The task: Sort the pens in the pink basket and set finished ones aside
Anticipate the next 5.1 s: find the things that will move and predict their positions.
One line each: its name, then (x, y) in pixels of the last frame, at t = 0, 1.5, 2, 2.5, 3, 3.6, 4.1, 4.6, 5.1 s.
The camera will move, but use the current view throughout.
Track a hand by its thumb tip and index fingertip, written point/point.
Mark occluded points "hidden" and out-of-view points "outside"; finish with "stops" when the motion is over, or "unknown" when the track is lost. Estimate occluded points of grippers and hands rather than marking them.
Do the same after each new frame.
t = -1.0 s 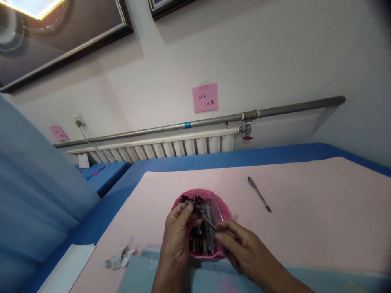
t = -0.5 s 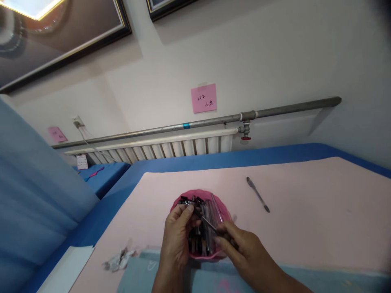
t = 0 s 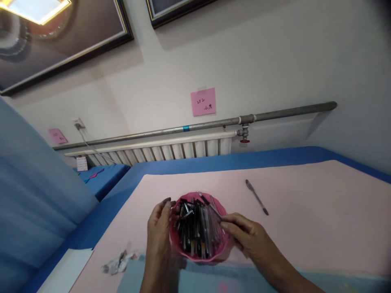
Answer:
clear pen with black grip: (215, 212) (214, 234) (209, 241) (216, 224) (257, 198) stops
black pen cap: hidden (177, 198) (185, 203) (203, 198) (249, 186) stops
left hand: (173, 200)/(173, 200) (179, 201)/(179, 203) (188, 205)/(188, 203) (203, 210)/(203, 210) (188, 206)/(188, 207) (202, 220)/(201, 225) (206, 226)/(206, 233) (191, 221)/(192, 222) (191, 222)/(193, 226)
right hand: (221, 223)/(218, 224) (216, 239)/(217, 244) (212, 251)/(213, 257) (220, 229)/(220, 233) (264, 200)/(267, 208) (245, 207)/(241, 209) (228, 221)/(225, 227) (224, 228)/(221, 234) (203, 245)/(202, 244)

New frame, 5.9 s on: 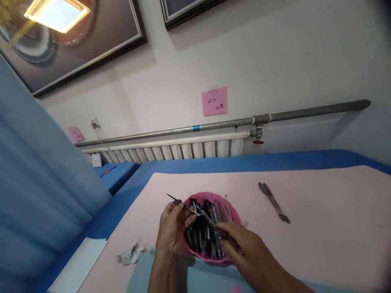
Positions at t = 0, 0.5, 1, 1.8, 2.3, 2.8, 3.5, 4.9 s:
clear pen barrel with black grip: (215, 228) (213, 229) (213, 231) (230, 227) (230, 227) (229, 227) (230, 229) (217, 225)
left hand: (186, 202)/(180, 203) (186, 200)/(180, 201) (189, 200)/(186, 200) (188, 210)/(191, 211) (190, 220)/(197, 220) (193, 223)/(197, 219) (190, 218)/(196, 214) (189, 205)/(186, 199)
right hand: (224, 239)/(211, 226) (224, 240)/(211, 233) (223, 240)/(211, 233) (228, 231)/(221, 226) (228, 232)/(222, 229) (228, 234)/(220, 229) (226, 231)/(219, 227) (224, 235)/(217, 233)

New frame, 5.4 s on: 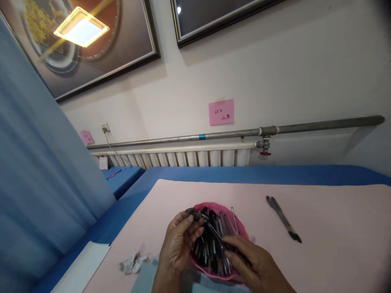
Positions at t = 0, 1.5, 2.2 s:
left hand: (195, 215)/(192, 211) (195, 214)/(192, 210) (210, 221)/(207, 220)

